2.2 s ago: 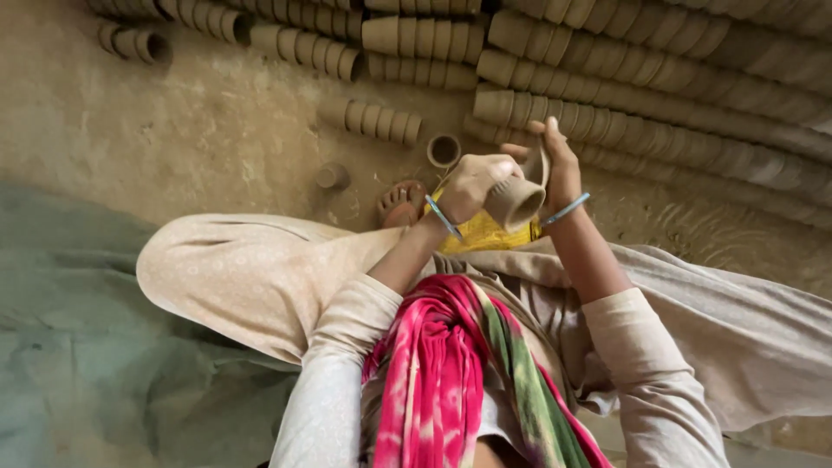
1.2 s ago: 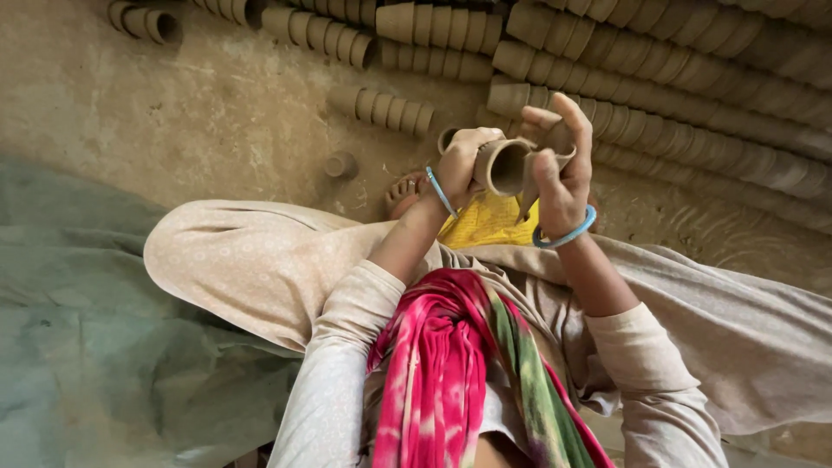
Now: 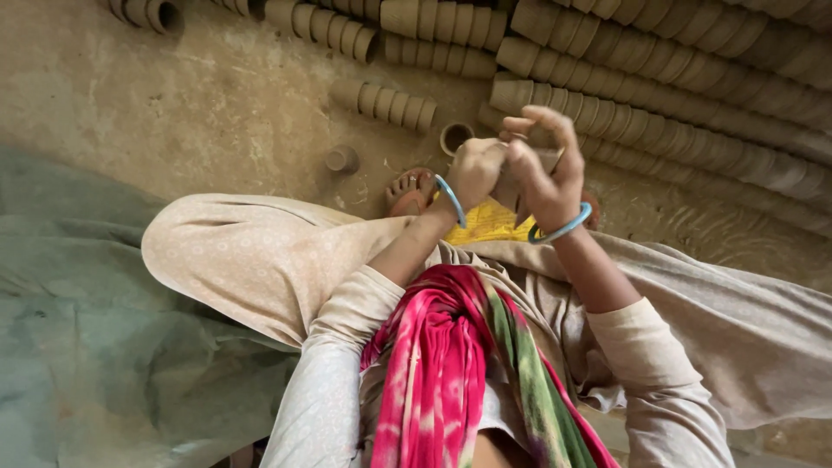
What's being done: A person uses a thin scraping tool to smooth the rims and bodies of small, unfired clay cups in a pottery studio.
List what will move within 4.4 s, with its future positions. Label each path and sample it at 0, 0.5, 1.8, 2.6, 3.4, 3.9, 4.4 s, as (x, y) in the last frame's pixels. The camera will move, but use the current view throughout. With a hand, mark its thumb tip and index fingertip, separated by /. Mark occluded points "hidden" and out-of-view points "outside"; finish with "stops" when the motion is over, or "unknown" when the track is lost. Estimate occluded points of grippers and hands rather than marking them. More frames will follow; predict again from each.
small clay cup: (504, 177) (518, 187) (517, 190) (517, 194) (497, 172) (487, 173) (486, 159)
thin flat scraping sheet: (536, 169) (524, 150) (551, 145) (526, 166) (525, 160) (518, 152) (520, 163)
left hand: (501, 146)/(508, 164) (509, 150)/(521, 165) (514, 192)/(528, 160) (512, 199)/(527, 161) (509, 208)/(516, 154) (506, 184)/(504, 147) (504, 171)/(496, 137)
right hand: (507, 154)/(523, 113) (534, 126)/(520, 126) (533, 124)/(546, 92) (525, 122)/(520, 115) (483, 194)/(505, 101) (495, 144)/(511, 91) (529, 130)/(532, 94)

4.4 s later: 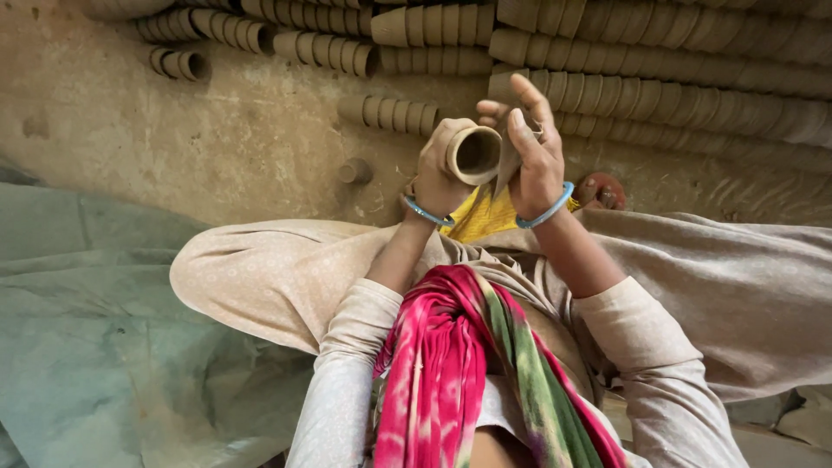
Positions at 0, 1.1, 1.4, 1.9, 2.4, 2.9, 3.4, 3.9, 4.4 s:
small clay cup: (473, 153) (478, 163) (474, 159) (472, 157) (469, 157) (448, 144) (366, 143) (355, 165) hidden
thin flat scraping sheet: (508, 153) (505, 154) (501, 157) (504, 160) (496, 157) (481, 183) (514, 160) (528, 158) (529, 156)
left hand: (494, 163)/(479, 130) (480, 162)/(475, 129) (491, 163)/(474, 127) (485, 158)/(469, 127) (490, 158)/(471, 128) (472, 146)/(449, 122) (377, 153)/(350, 142) (367, 173)/(347, 165) (397, 139)/(374, 113)
right hand: (511, 119)/(514, 80) (496, 121)/(504, 84) (502, 119)/(508, 83) (506, 120)/(516, 86) (493, 120)/(503, 82) (486, 144)/(489, 112) (535, 107)/(533, 89) (550, 105)/(548, 87) (555, 104)/(553, 85)

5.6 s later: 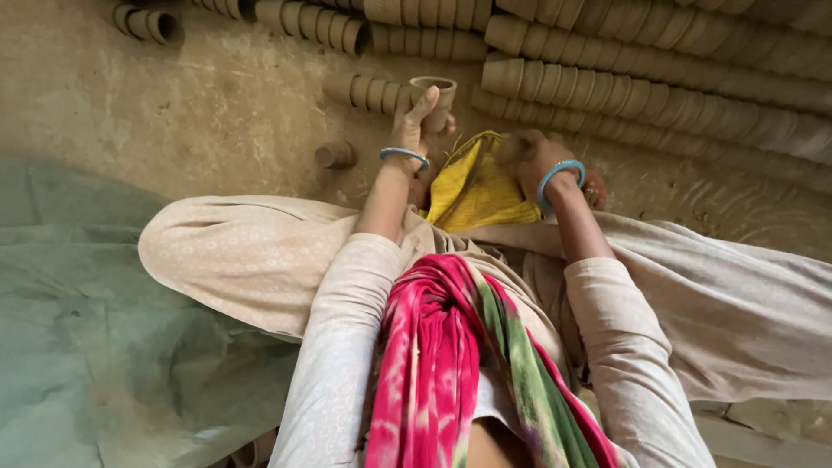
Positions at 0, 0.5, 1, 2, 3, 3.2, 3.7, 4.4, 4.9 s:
small clay cup: (432, 101) (456, 119) (469, 168) (471, 167) (461, 161) (473, 153) (470, 168) (480, 182) (459, 153)
thin flat scraping sheet: (515, 152) hidden hidden (479, 153) (488, 152) (484, 145) (492, 150) (512, 121) (481, 129)
left hand: (435, 96)/(440, 87) (446, 96)/(458, 107) (476, 117)/(491, 130) (487, 131)/(490, 127) (465, 127)/(458, 137) (474, 133)/(478, 140) (470, 140)/(472, 146) (468, 145)/(480, 154) (441, 113)/(473, 121)
right hand: (504, 165)/(517, 135) (550, 152)/(564, 134) (448, 208)/(433, 135) (446, 187)/(451, 131) (492, 111)/(475, 89) (456, 157)/(467, 97) (493, 97)/(486, 83) (498, 83)/(516, 56) (455, 150)/(487, 61)

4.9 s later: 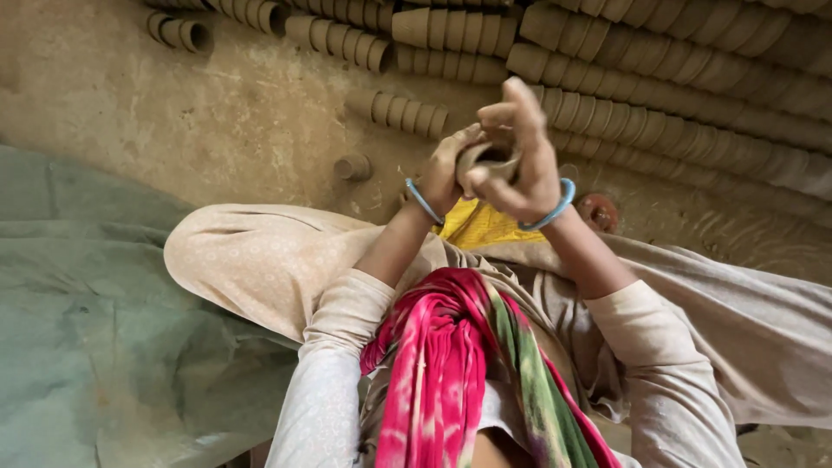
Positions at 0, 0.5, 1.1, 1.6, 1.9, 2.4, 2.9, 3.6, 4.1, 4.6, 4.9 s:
small clay cup: (485, 166) (481, 170) (487, 169) (509, 188) (475, 150) (493, 162) (494, 168) (495, 169) (519, 183) (376, 126) (350, 152)
thin flat scraping sheet: (510, 146) (509, 150) (498, 165) (512, 167) (519, 167) (524, 148) (514, 142) (502, 151) (519, 150) (560, 143) (561, 167)
left hand: (467, 128)/(497, 138) (468, 139)/(482, 153) (476, 140)/(477, 152) (486, 151)/(501, 167) (439, 114)/(477, 131) (497, 196)/(496, 132) (486, 191)/(501, 154) (497, 181)/(511, 139) (505, 197)/(515, 154) (391, 147)/(366, 119) (361, 148)/(353, 141)
right hand: (483, 164)/(522, 82) (491, 143)/(521, 86) (491, 139)/(508, 90) (487, 138)/(480, 126) (533, 108)/(524, 106) (524, 110)/(538, 65) (502, 126)/(527, 75) (482, 138)/(515, 81) (527, 106)/(524, 100) (544, 150)/(568, 127) (556, 174)/(576, 153)

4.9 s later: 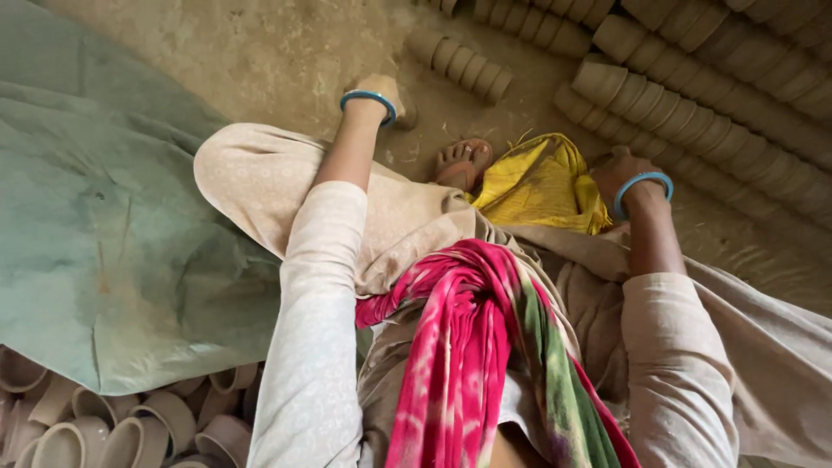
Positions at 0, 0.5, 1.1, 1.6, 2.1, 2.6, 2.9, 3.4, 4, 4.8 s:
small clay cup: hidden hidden (512, 129) (520, 101) (548, 156) (548, 160) (554, 166) (566, 145) (541, 159) (542, 156)
thin flat scraping sheet: (601, 164) (598, 165) (586, 153) (577, 163) (571, 151) (574, 149) (574, 149) (625, 151) (569, 162) (550, 163)
left hand: (396, 105)/(389, 96) (390, 112)/(385, 104) (526, 108)/(509, 123) (497, 69)/(523, 84) (558, 170)/(563, 166) (555, 145)/(559, 151) (556, 155)/(559, 158) (552, 108)/(562, 134) (557, 127)/(550, 137) (548, 116)/(535, 128)
right hand: (595, 170)/(619, 152) (590, 175)/(609, 151) (578, 147)/(594, 119) (553, 141)/(603, 88) (536, 151)/(557, 98) (554, 129)/(591, 74) (561, 118)/(588, 71) (664, 101)/(688, 81) (553, 153)/(578, 103) (572, 114)/(570, 87)

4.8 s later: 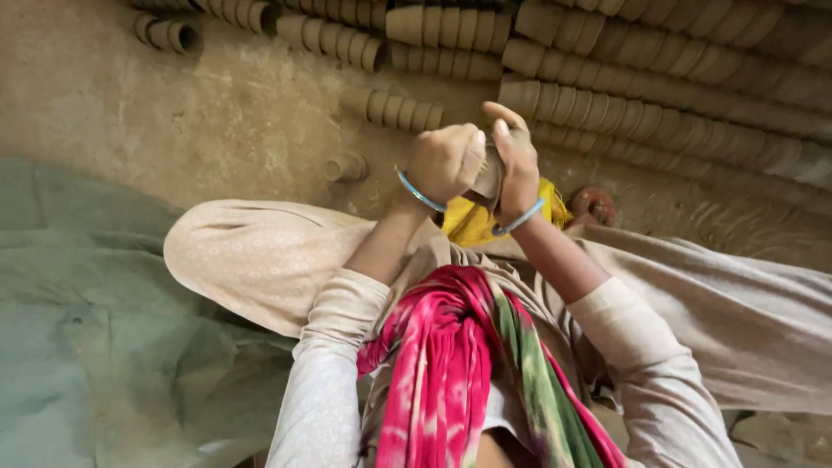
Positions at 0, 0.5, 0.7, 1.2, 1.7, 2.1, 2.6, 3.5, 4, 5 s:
small clay cup: (484, 172) (476, 171) (483, 171) (476, 171) (496, 187) (472, 162) (477, 186) (453, 178) (471, 177) (328, 160)
thin flat scraping sheet: (497, 175) (494, 173) (493, 172) (499, 160) (506, 149) (506, 148) (506, 145) (497, 162) (494, 169) (518, 148)
left hand: (480, 136)/(474, 148) (487, 158)/(485, 155) (480, 139)/(483, 143) (485, 163)/(481, 162) (478, 153)/(490, 168) (465, 135)/(479, 142) (481, 161)/(490, 163) (420, 186)/(433, 154) (452, 141)/(477, 153) (330, 150)/(330, 141)
right hand: (503, 128)/(497, 105) (462, 193)/(460, 153) (501, 134)/(495, 111) (462, 183)/(461, 143) (506, 106)/(482, 115) (470, 169)/(481, 109) (491, 131)/(503, 90) (436, 195)/(452, 145) (505, 113)/(499, 118) (539, 83)/(533, 81)

